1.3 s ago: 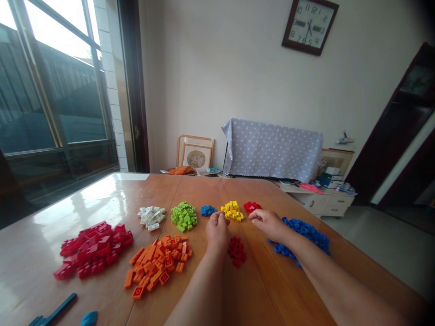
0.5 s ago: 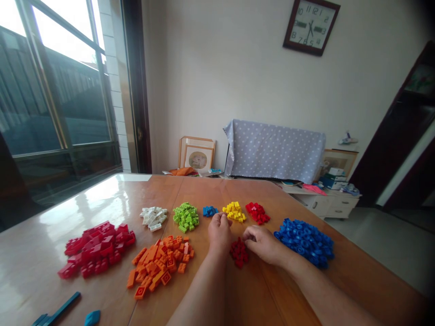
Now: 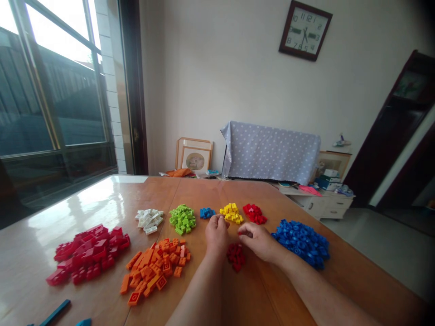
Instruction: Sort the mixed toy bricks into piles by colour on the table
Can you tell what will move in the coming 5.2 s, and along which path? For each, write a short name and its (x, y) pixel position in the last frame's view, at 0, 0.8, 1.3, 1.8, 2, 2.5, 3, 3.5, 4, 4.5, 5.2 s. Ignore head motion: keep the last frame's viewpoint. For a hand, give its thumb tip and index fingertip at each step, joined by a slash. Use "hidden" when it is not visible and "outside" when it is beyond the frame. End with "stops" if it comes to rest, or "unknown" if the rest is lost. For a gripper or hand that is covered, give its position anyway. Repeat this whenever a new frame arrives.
small red brick: (240, 235) (256, 213) hidden hidden hidden hidden hidden hidden hidden hidden hidden
small red brick: hidden hidden (240, 244) (258, 211) hidden hidden hidden hidden hidden hidden hidden
small red brick: hidden hidden hidden hidden hidden hidden hidden hidden (242, 246) (242, 235) (257, 210)
right hand: (243, 236)/(240, 235) (259, 215)/(254, 214) (242, 245)/(241, 246) (260, 212)/(259, 214) (261, 211)/(258, 212) (242, 249)/(240, 248) (248, 250)/(245, 247) (251, 250)/(246, 248) (247, 249)/(242, 246) (244, 235)/(244, 239) (257, 212)/(259, 213)

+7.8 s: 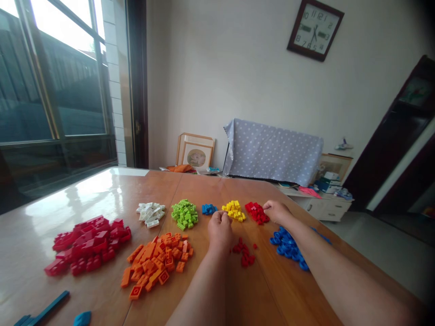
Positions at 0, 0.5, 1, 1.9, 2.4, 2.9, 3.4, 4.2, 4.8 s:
left hand: (226, 214)/(229, 215) (226, 213)/(228, 214) (234, 213)/(232, 215) (240, 251)/(241, 246) (232, 242)/(233, 237) (258, 223)/(261, 222) (248, 228)/(248, 226) (246, 225)/(248, 224) (258, 216)/(257, 213)
right hand: (265, 213)/(263, 211) (259, 235)/(256, 236) (266, 246)/(273, 254) (271, 265)/(279, 269) (311, 209)/(305, 220) (321, 206)/(315, 213) (312, 209)/(307, 215) (308, 209)/(305, 218) (306, 209)/(301, 218)

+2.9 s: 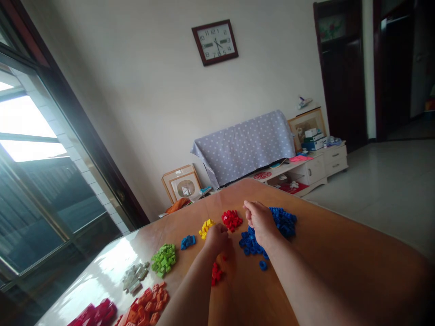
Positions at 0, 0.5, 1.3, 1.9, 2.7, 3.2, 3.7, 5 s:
left hand: (225, 236)/(228, 233) (214, 248)/(216, 244) (216, 243)/(217, 241) (221, 230)/(222, 226) (203, 277)/(208, 265) (218, 240)/(218, 241) unknown
right hand: (245, 201)/(246, 208) (241, 207)/(241, 214) (238, 209)/(241, 218) (239, 209)/(241, 218) (236, 213)/(240, 222) (238, 209)/(240, 218) (238, 210)/(239, 219) (215, 247)/(216, 247)

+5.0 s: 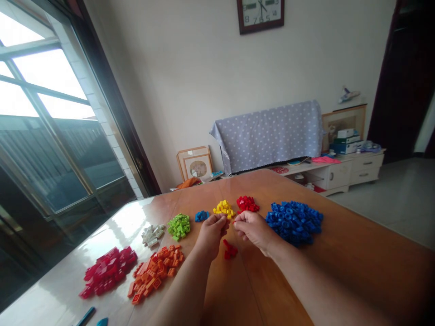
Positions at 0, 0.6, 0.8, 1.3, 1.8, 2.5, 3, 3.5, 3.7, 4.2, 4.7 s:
small red brick: (227, 220) (233, 219) (234, 218) (234, 217) (234, 216) (233, 215) (238, 214) (241, 202) hidden hidden hidden
left hand: (229, 218)/(227, 219) (233, 218)/(230, 219) (234, 216)/(231, 219) (234, 215)/(232, 218) (233, 214)/(231, 217) (232, 213)/(230, 215) (239, 215)/(237, 213) (239, 208)/(242, 206) (241, 204)/(244, 201) (232, 221)/(233, 217) (223, 246)/(231, 244)
right hand: (235, 224)/(236, 225) (237, 217)/(238, 219) (238, 216)/(238, 219) (238, 216)/(238, 219) (238, 215)/(236, 217) (247, 203)/(245, 205) (278, 188)/(280, 194) (278, 189)/(279, 194) (278, 189)/(278, 193) (267, 194)/(265, 196) (256, 200)/(254, 204)

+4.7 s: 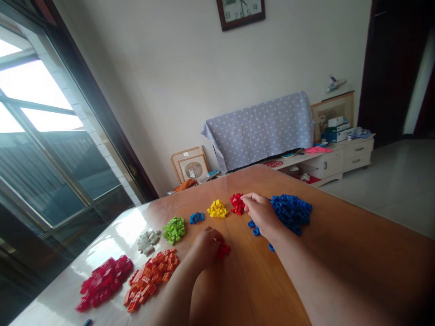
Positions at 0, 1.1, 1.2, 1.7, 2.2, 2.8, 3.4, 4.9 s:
small red brick: hidden (224, 243) (224, 237) (221, 226) (236, 202) hidden hidden hidden
left hand: (215, 246)/(224, 243) (212, 227)/(214, 227) (212, 228)/(214, 226) (211, 229)/(214, 224) (210, 225)/(213, 223) (211, 224)/(211, 219) stops
right hand: (244, 198)/(242, 202) (227, 242)/(230, 243) (226, 238)/(229, 238) (221, 225)/(227, 227) (237, 204)/(239, 206) (218, 214)/(217, 216) (226, 210)/(224, 208) (226, 248)/(222, 250)

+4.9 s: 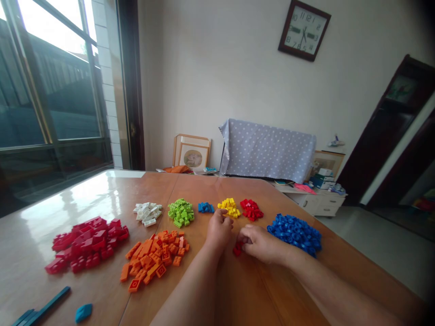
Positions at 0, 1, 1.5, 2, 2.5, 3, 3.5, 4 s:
small red brick: (241, 243) (255, 203) hidden hidden hidden hidden hidden hidden
small red brick: hidden hidden hidden (237, 253) (237, 253) (241, 247) (254, 203) hidden
right hand: (248, 248)/(242, 249) (256, 204)/(252, 202) (246, 251)/(242, 250) (253, 206)/(257, 210) (245, 225)/(247, 230) (243, 245)/(242, 248) (255, 202)/(254, 204) (257, 201)/(256, 202)

